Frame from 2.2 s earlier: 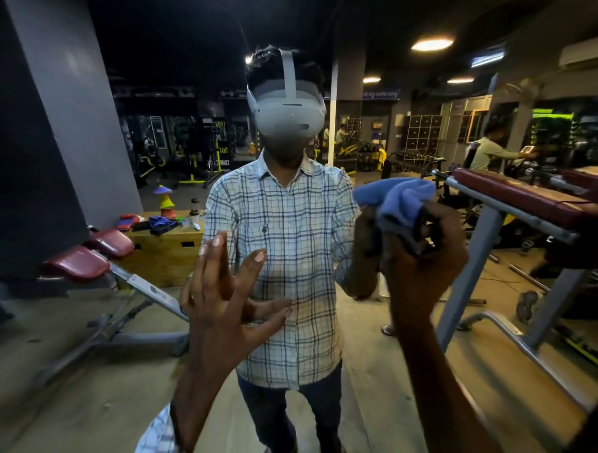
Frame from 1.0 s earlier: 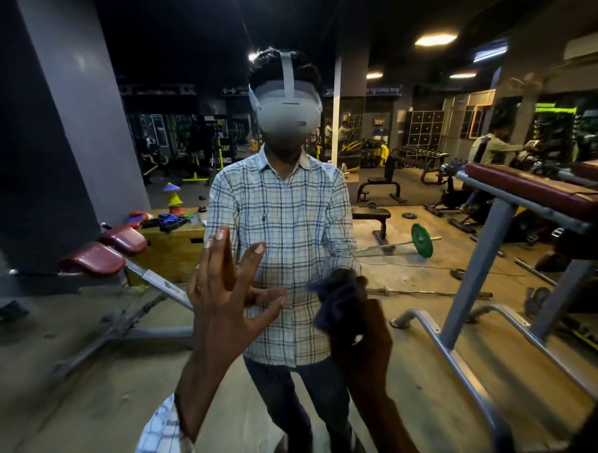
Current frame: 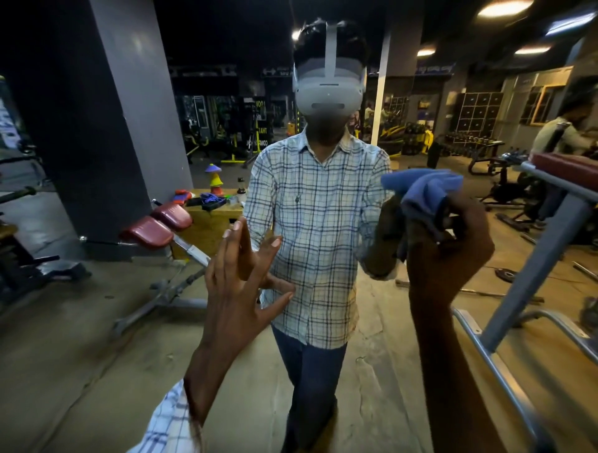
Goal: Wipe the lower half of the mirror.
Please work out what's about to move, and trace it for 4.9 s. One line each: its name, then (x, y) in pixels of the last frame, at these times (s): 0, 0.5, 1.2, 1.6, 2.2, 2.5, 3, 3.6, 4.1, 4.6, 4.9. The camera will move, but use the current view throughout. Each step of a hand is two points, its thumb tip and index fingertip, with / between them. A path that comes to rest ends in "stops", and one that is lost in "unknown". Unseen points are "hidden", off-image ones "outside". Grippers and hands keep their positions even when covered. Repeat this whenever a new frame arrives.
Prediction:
blue cleaning cloth: (426, 195) (333, 202) (338, 254) (296, 257) (232, 260) (252, 224) (168, 245) (156, 283) (159, 300) (96, 286) (154, 240)
left hand: (290, 288)/(270, 239) (259, 296)/(238, 241) (225, 297)/(204, 243) (216, 299)/(194, 244) (197, 297)/(173, 243) (178, 294)/(146, 244) (146, 296)/(105, 245) (137, 300)/(105, 251) (100, 307)/(61, 260) (68, 299)/(36, 258) (52, 287)/outside
right hand: (419, 208)/(434, 205) (329, 217)/(341, 206) (323, 274)/(340, 264) unknown

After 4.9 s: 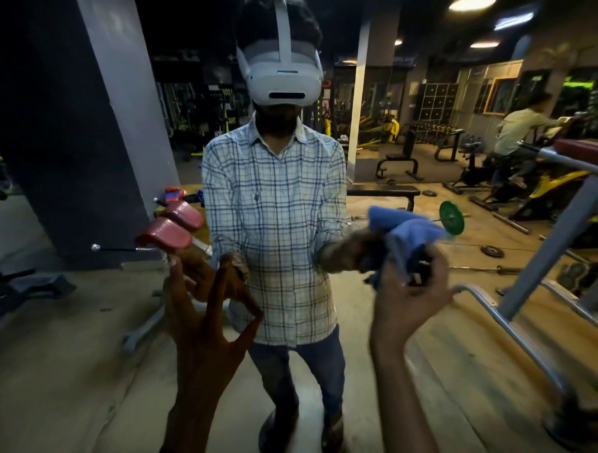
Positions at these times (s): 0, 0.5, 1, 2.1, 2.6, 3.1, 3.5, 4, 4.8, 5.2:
blue cleaning cloth: (407, 239) (410, 186) (288, 261) (295, 283) (279, 260) (270, 213) (188, 232) (241, 288) (235, 300) (133, 285)
left hand: (257, 301)/(211, 264) (258, 317)/(219, 266) (244, 327)/(207, 277) (230, 329)/(183, 272) (167, 301)/(112, 269) (141, 316)/(80, 272) (132, 320)/(60, 274) (115, 332)/(69, 286) (64, 325)/(23, 292) (46, 324)/(1, 289)
right hand: (392, 248)/(416, 243) (398, 196)/(425, 185) (291, 278)/(293, 266) (295, 302)/(303, 283) (274, 275)/(286, 270) (259, 231)/(282, 220) (186, 248)/(193, 234) (231, 311)/(244, 298) (221, 318)/(240, 308) (134, 298)/(131, 287)

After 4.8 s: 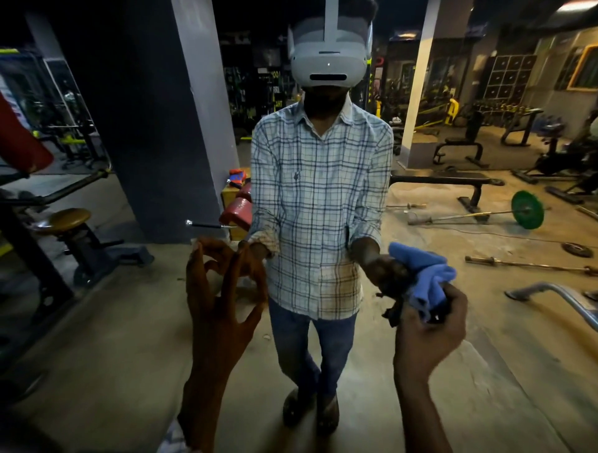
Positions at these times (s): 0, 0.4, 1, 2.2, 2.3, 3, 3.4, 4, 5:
blue cleaning cloth: (425, 277) (342, 256) (337, 201) (292, 271) (245, 278) (197, 222) (178, 266) (266, 293) (196, 232)
left hand: (264, 288)/(227, 256) (259, 285)/(214, 252) (238, 291)/(208, 249) (202, 299)/(170, 254) (197, 297)/(163, 253) (162, 305)/(128, 254) (159, 303)/(126, 258) (159, 306)/(122, 257) (108, 307)/(68, 258)
right hand: (412, 293)/(430, 286) (337, 268)/(348, 257) (323, 218)/(344, 207) (280, 278)/(294, 281) (246, 299)/(244, 286) (203, 239)/(199, 224) (188, 281)/(178, 267) (258, 307)/(267, 303) (191, 255)/(195, 244)

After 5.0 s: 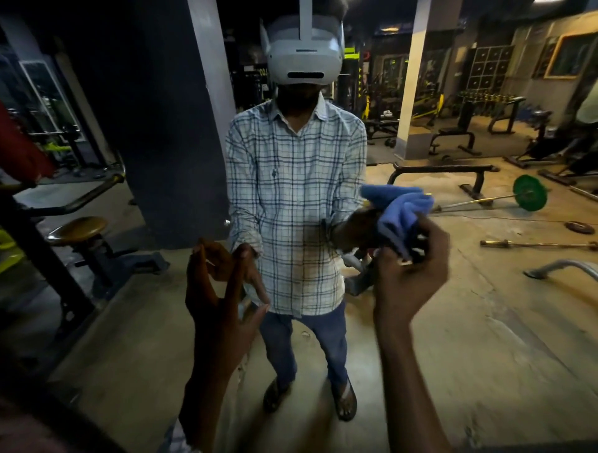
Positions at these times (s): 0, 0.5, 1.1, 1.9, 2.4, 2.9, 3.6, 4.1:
blue cleaning cloth: (400, 215) (409, 304) (366, 275) (235, 281) (228, 308) (230, 273) (258, 231) (218, 229)
left hand: (268, 304)/(239, 253) (267, 303)/(241, 253) (251, 306)/(226, 258) (218, 305)/(194, 264) (216, 309)/(190, 265) (195, 317)/(161, 265) (188, 316)/(145, 263) (150, 318)/(103, 265)
right hand: (389, 239)/(405, 226) (398, 312)/(413, 313) (357, 289)/(369, 285) (240, 300)/(236, 278) (234, 326)/(228, 310) (230, 287)/(232, 274) (264, 249)/(263, 231) (227, 248)/(223, 228)

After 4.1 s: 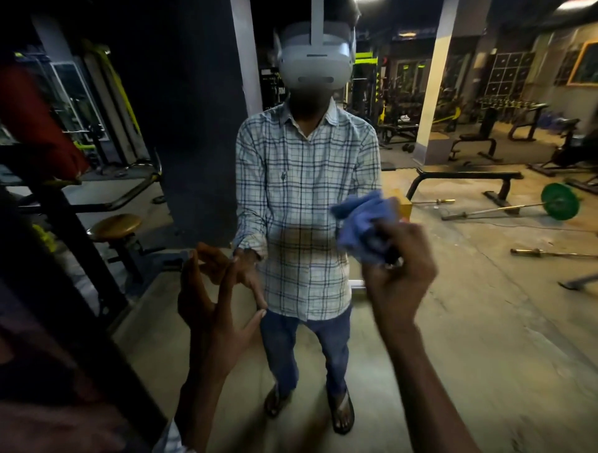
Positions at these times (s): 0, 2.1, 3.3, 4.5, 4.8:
blue cleaning cloth: (365, 227) (261, 263) (270, 249) (196, 248) (117, 245)
left hand: (264, 314)/(233, 260) (211, 305)/(173, 255) (185, 313)/(141, 262) (129, 316)/(97, 264) (119, 305)/(80, 264)
right hand: (371, 246)/(375, 225) (262, 282)/(264, 269) (265, 266)/(274, 254) (193, 260)/(197, 250) (123, 263)/(118, 249)

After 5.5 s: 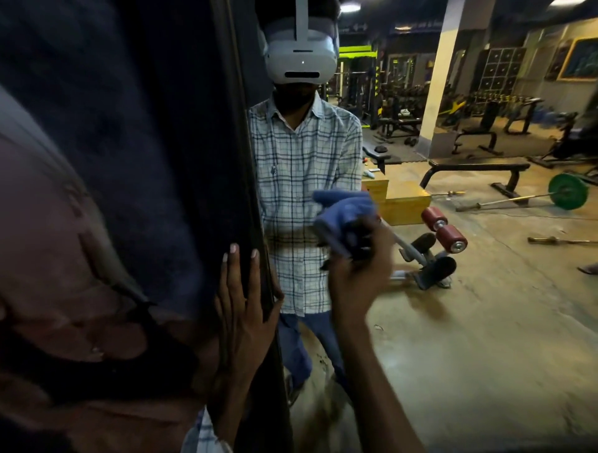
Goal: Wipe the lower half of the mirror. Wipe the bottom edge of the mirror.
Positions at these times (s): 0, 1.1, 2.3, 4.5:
blue cleaning cloth: (345, 220) (399, 316) (282, 292) (327, 417)
left hand: (283, 292)/(248, 252) (265, 310)/(237, 258) (249, 309)/(239, 270) (308, 432)/(281, 397)
right hand: (338, 236)/(350, 223) (387, 321)/(405, 316) (286, 312)/(289, 289) (371, 414)/(353, 401)

